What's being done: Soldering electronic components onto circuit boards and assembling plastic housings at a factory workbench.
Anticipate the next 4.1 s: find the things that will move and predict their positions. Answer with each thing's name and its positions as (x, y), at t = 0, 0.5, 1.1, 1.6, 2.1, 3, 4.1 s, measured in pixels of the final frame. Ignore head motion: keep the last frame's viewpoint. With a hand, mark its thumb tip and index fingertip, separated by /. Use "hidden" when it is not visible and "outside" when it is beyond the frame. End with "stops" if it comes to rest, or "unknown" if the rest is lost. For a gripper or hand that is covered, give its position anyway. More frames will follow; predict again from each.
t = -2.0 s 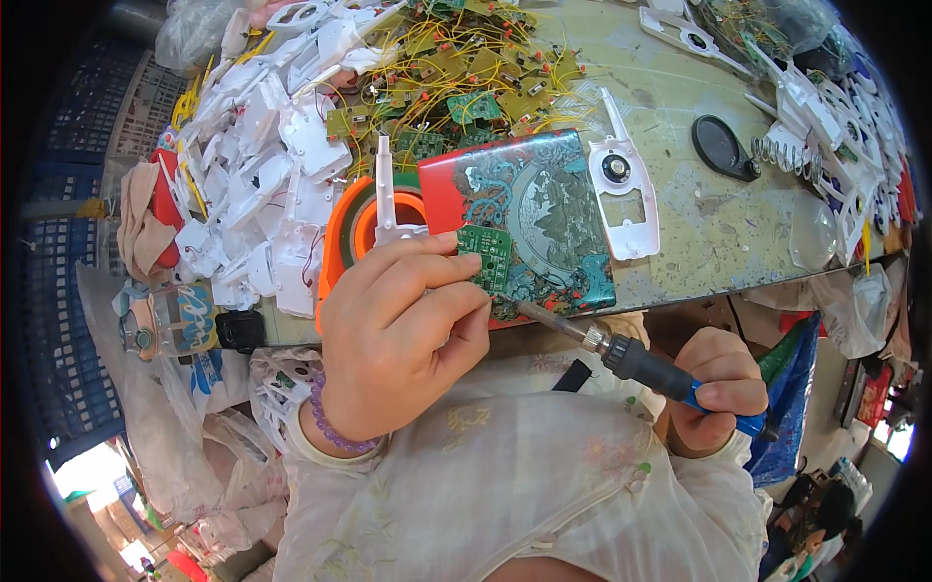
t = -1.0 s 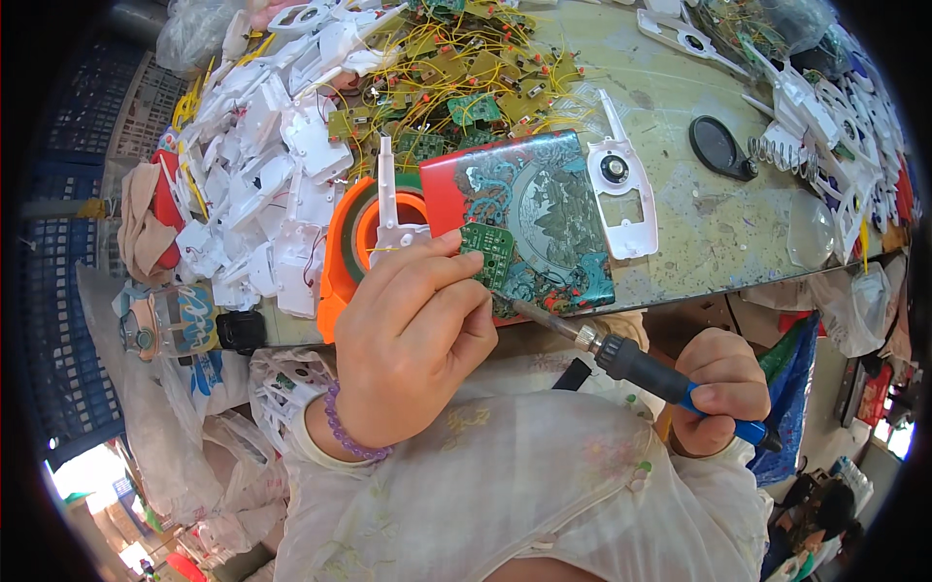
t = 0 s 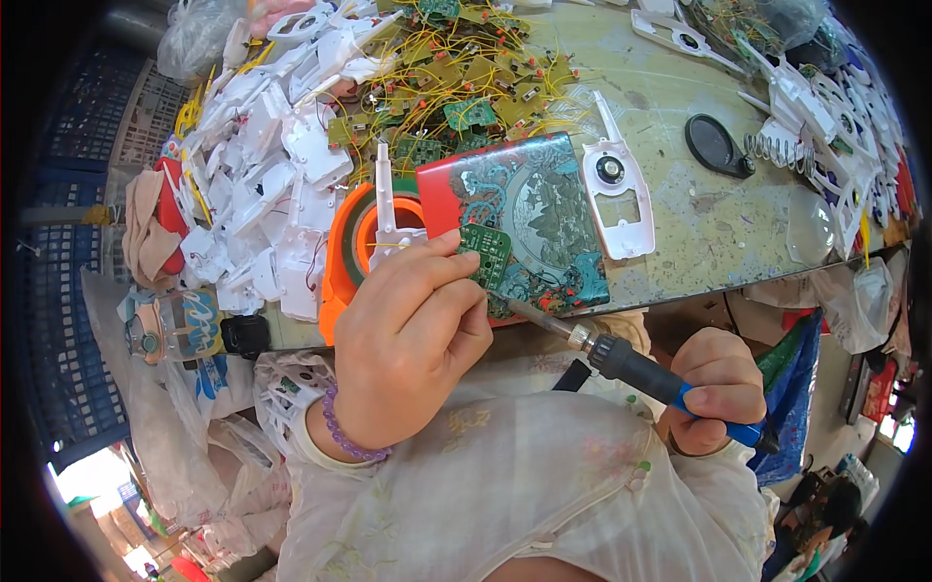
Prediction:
blue and black soldering iron: (632, 368) (699, 337) (784, 313) (777, 305) (775, 306) (776, 311) (788, 302)
green circuit board with yellow wires: (484, 257) (484, 258) (468, 256) stops
right hand: (690, 450)/(690, 395) (766, 429)/(754, 377) (828, 325)/(810, 330) (823, 313)/(801, 315) (818, 311)/(799, 317) (817, 317)/(800, 324) (844, 319)/(827, 322)

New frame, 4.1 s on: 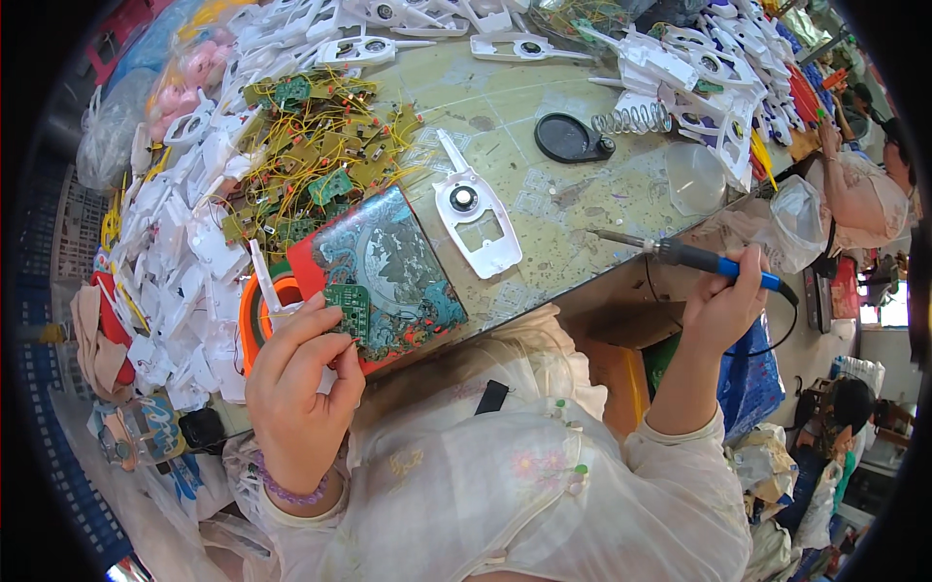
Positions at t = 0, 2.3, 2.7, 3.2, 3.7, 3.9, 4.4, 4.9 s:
blue and black soldering iron: (687, 256) (476, 404) (482, 404) (489, 402) (499, 402) (563, 342) (773, 183) (671, 119)
right hand: (755, 247)/(736, 258) (543, 485)/(553, 441) (550, 488)/(561, 440) (558, 485)/(569, 436) (573, 486)/(580, 432) (641, 435)/(648, 384) (829, 185)/(812, 189) (688, 105)/(696, 107)

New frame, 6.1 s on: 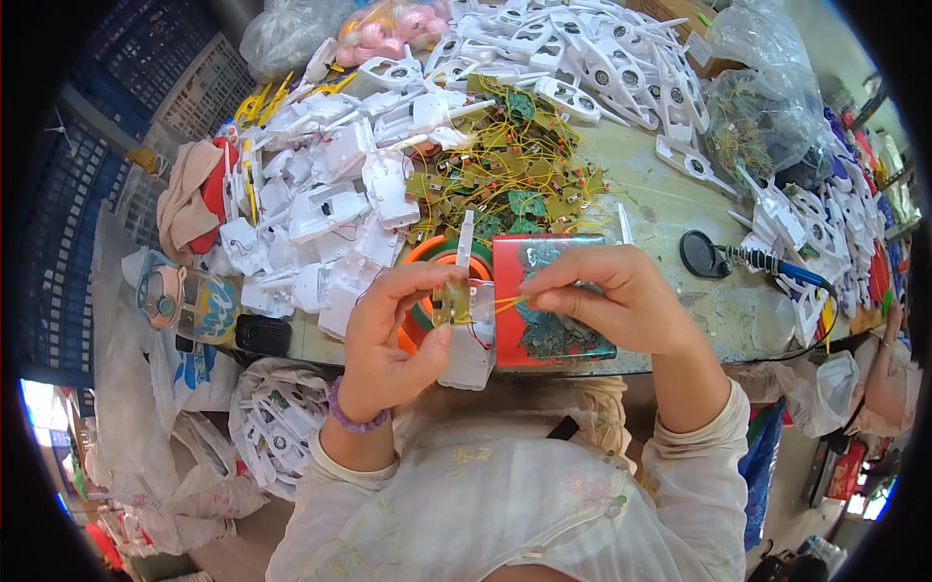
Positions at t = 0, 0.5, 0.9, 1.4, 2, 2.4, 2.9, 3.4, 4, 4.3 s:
blue and black soldering iron: (770, 263) (770, 263) (770, 263) (770, 263) (770, 263) (770, 263) (772, 265) (787, 383) (650, 346) (644, 343)
white housing half with speaker: (625, 226) (625, 226) (652, 261) (543, 306) (541, 301) (537, 303) (539, 309) stops
left hand: (441, 334)/(439, 274) (489, 295)/(491, 282) (492, 303)/(501, 292) (494, 321)/(504, 311) (498, 326)/(509, 315) (512, 342)/(516, 332) (502, 329)/(504, 319) (515, 317)/(513, 311) stops
right hand: (537, 313)/(524, 293) (592, 263)/(600, 244) (658, 282)/(661, 263) (566, 320)/(562, 297) (544, 333)/(549, 314) (552, 337)/(557, 321) (802, 264)/(795, 270) (825, 441)/(820, 422) (695, 427)/(698, 384) (695, 422)/(696, 381)

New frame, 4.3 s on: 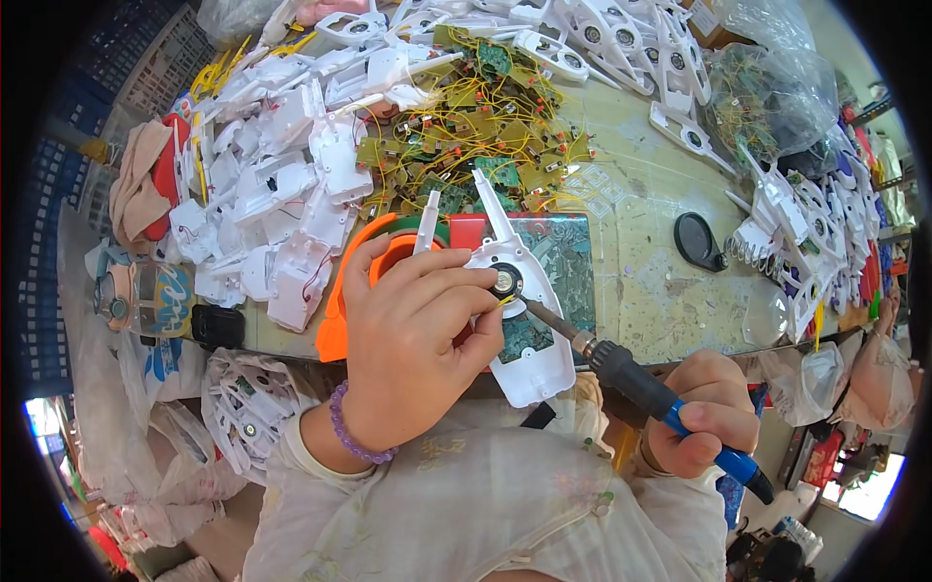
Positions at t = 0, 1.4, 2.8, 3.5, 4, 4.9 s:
blue and black soldering iron: (635, 383) (630, 391) (673, 370) (649, 380) (642, 382) (639, 389)
left hand: (484, 309)/(480, 308) (484, 314)/(479, 311) (467, 332)/(466, 322) (490, 319)/(492, 315) stops
right hand: (682, 459)/(688, 409) (642, 487)/(664, 430) (740, 432)/(720, 394) (702, 460)/(693, 408) (691, 475)/(682, 413) (660, 461)/(670, 428)

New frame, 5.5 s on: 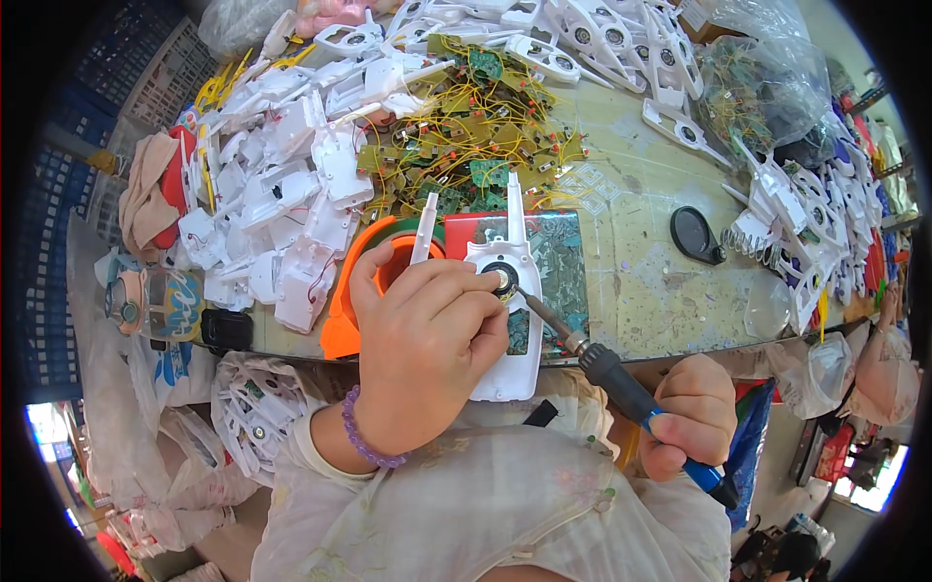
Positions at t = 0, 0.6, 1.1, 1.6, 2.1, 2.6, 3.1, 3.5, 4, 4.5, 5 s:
blue and black soldering iron: (619, 384) (663, 381) (639, 375) (631, 372) (684, 358) (819, 352) (833, 324) (784, 257) (769, 252) stops
green circuit board with yellow wires: hidden hidden hidden hidden hidden hidden hidden hidden (427, 311) (424, 300) (394, 340)
white housing half with speaker: (508, 303) (508, 302) (509, 300) (509, 301) (508, 300) (508, 302) (500, 303) (499, 303) (499, 303) (453, 335) (415, 346)
white housing back half: (422, 246) (422, 246) (422, 246) (422, 246) (422, 246) (422, 246) (422, 246) (422, 246) (422, 246) (433, 312) (408, 347)
left hand: (488, 312)/(487, 310) (484, 310)/(485, 305) (486, 310)/(487, 306) (490, 309)/(488, 307) (489, 308)/(487, 306) (490, 296)/(489, 288) (490, 313)/(486, 292) (469, 355)/(444, 293) (371, 373)/(354, 377) (428, 354)/(454, 339) (424, 382)/(427, 332)
right hand: (650, 476)/(658, 423) (714, 446)/(705, 402) (678, 454)/(679, 394) (671, 446)/(675, 393) (730, 430)/(739, 383) (826, 379)/(850, 395) (864, 348)/(850, 344) (813, 249)/(800, 254) (545, 394)/(555, 384) (510, 404)/(486, 388) (465, 444)/(458, 430)

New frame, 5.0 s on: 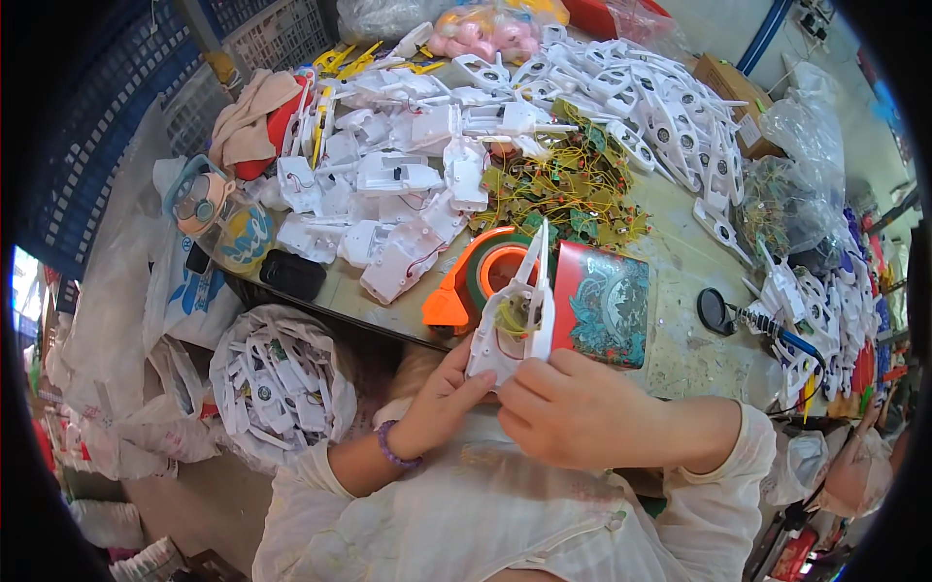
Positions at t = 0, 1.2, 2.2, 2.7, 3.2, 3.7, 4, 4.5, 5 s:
white housing half with speaker: (540, 317) (258, 399) (237, 410) (237, 410) hidden hidden hidden hidden hidden
white woven sack of housings: (282, 384) (282, 384) (271, 394) (287, 396) (275, 399) (247, 399) (263, 391) (285, 405) (288, 409)
left hand: (489, 374)/(499, 334) (307, 426)/(287, 432) (264, 456)/(280, 453) (220, 422)/(239, 422) (183, 387)/(186, 388) (168, 417)/(142, 423) (191, 384)/(207, 381) (172, 428)/(160, 422) (185, 368)/(191, 364)
right hand: (528, 426)/(528, 412) (386, 411)/(380, 396) (324, 350)/(336, 356) (347, 348)/(349, 339) (335, 345)/(332, 336) (317, 347)/(327, 316) (338, 340)/(332, 348) (393, 330)/(388, 331) (378, 328)/(376, 335)

